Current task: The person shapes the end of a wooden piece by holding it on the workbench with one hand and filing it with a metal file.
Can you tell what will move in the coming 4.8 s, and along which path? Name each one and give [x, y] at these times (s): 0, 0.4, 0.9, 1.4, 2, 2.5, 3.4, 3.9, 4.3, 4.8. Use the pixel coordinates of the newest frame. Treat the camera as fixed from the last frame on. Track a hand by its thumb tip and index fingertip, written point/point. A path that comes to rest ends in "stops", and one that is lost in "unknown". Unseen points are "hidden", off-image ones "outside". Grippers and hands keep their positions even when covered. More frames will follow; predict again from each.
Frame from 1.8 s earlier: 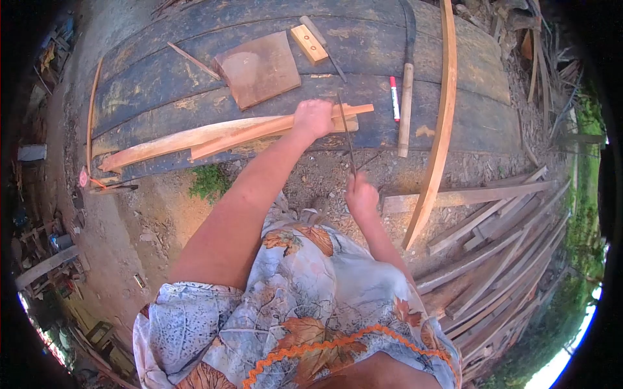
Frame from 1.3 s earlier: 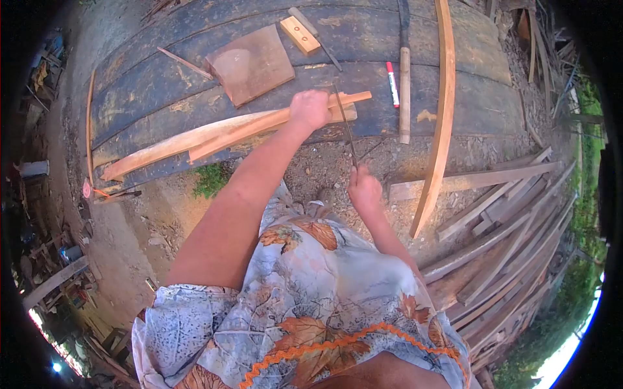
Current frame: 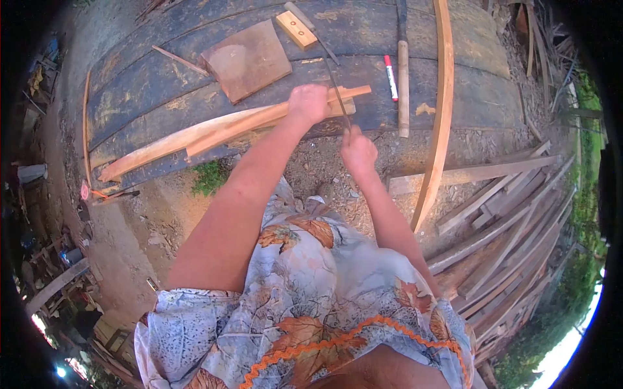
long metal file: [340, 98] [382, 198] [394, 170] [358, 121] [344, 116] [349, 117] [347, 126] stops
short wooden piece with a notched, tapered end: [274, 114] [274, 114] [281, 120] [281, 121] [280, 121] [280, 120] [284, 120] stops
left hand: [325, 103]/[323, 96] [324, 103]/[323, 95] [334, 113]/[333, 93] [333, 119]/[332, 94] [332, 118]/[331, 94] [329, 90]/[320, 86] stops
right hand: [346, 131]/[351, 135] [381, 228]/[382, 227] [390, 210]/[390, 211] [363, 159]/[365, 160] [352, 153]/[357, 156] [356, 155]/[359, 156] [355, 158]/[357, 158] [356, 169]/[358, 166] [356, 161]/[357, 159] [356, 167]/[357, 165]

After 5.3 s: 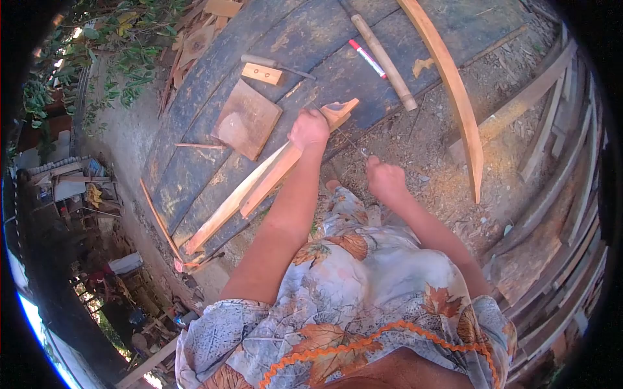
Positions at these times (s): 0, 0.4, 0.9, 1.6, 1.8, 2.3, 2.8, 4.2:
long metal file: [348, 139] [339, 130] [338, 129] [347, 143] [339, 129] [337, 129] [337, 127] [345, 137]
right hand: [373, 170]/[374, 167] [360, 155]/[360, 151] [357, 151]/[358, 148] [374, 176]/[375, 173] [359, 154]/[360, 149] [355, 150]/[356, 146] [355, 149]/[356, 145] [370, 166]/[371, 163]

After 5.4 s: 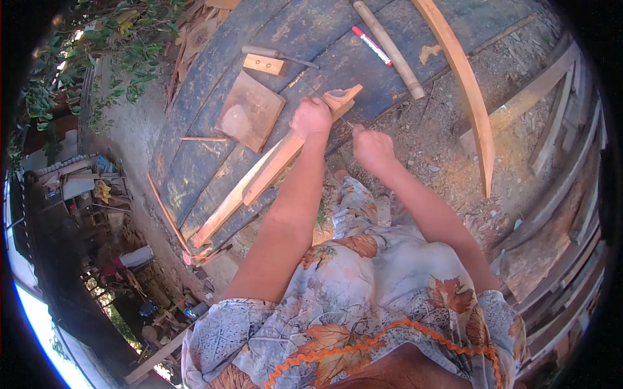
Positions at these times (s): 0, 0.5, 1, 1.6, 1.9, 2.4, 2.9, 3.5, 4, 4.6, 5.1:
long metal file: [341, 117] [338, 113] [336, 112] [342, 116] [346, 120] [342, 114] [345, 118] [342, 116] [341, 117] [349, 124] [352, 126]
right hand: [361, 141]/[362, 138] [364, 142]/[364, 139] [364, 150]/[367, 145] [366, 140]/[367, 137] [371, 146]/[371, 143] [361, 135]/[365, 135] [373, 151]/[374, 148] [366, 142]/[367, 141] [365, 140]/[364, 138] [374, 151]/[374, 147] [377, 154]/[378, 153]

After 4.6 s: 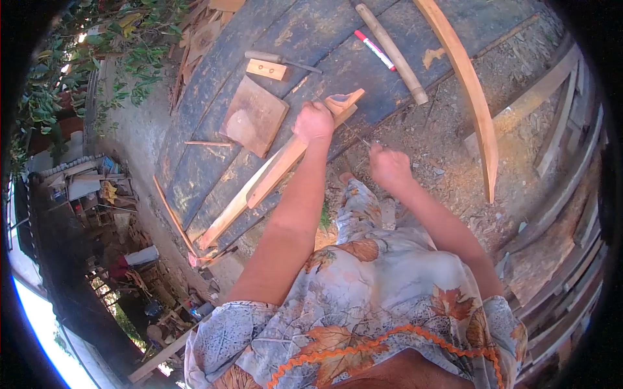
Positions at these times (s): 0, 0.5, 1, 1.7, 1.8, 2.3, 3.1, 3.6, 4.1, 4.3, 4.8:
long metal file: [352, 131] [355, 133] [356, 132] [339, 115] [341, 116] [358, 119] [341, 122] [345, 125] [345, 125] [337, 116] [342, 122]
right hand: [376, 158]/[377, 154] [380, 161]/[381, 160] [381, 162]/[382, 159] [355, 137]/[360, 135] [354, 135]/[361, 134] [376, 150]/[384, 152] [369, 153]/[372, 150] [366, 149]/[372, 150] [372, 153]/[374, 151] [358, 139]/[358, 136] [365, 148]/[370, 147]

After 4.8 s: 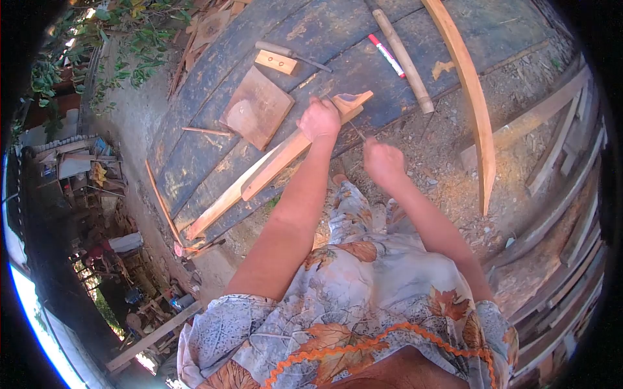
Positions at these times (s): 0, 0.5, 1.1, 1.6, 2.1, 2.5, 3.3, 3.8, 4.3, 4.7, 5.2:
long metal file: [349, 122] [348, 119] [341, 111] [346, 116] [346, 115] [354, 123] [353, 124] [343, 115] stops
right hand: [369, 150]/[374, 150] [372, 149]/[373, 146] [360, 134]/[361, 131] [367, 143]/[368, 141] [367, 144]/[368, 141] [377, 154]/[378, 153] [374, 155]/[376, 153] [363, 138]/[364, 136] [367, 139]/[365, 136] [361, 135]/[362, 133] [367, 141]/[368, 141]

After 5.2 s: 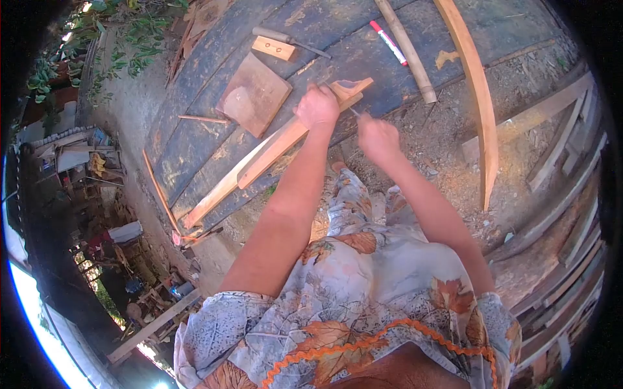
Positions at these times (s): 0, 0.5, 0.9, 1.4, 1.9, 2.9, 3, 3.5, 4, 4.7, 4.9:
long metal file: [344, 103] [343, 102] [358, 117] [363, 125] [371, 105] [343, 104] [341, 101] [341, 102] [343, 102] [365, 125] [343, 102]
right hand: [367, 130]/[368, 130] [365, 128]/[367, 128] [380, 148]/[382, 148] [384, 152]/[386, 153] [382, 134]/[389, 136] [366, 129]/[368, 128] [359, 123]/[361, 122] [363, 124]/[364, 121] [364, 128]/[366, 127] [387, 156]/[389, 156] [367, 130]/[368, 129]

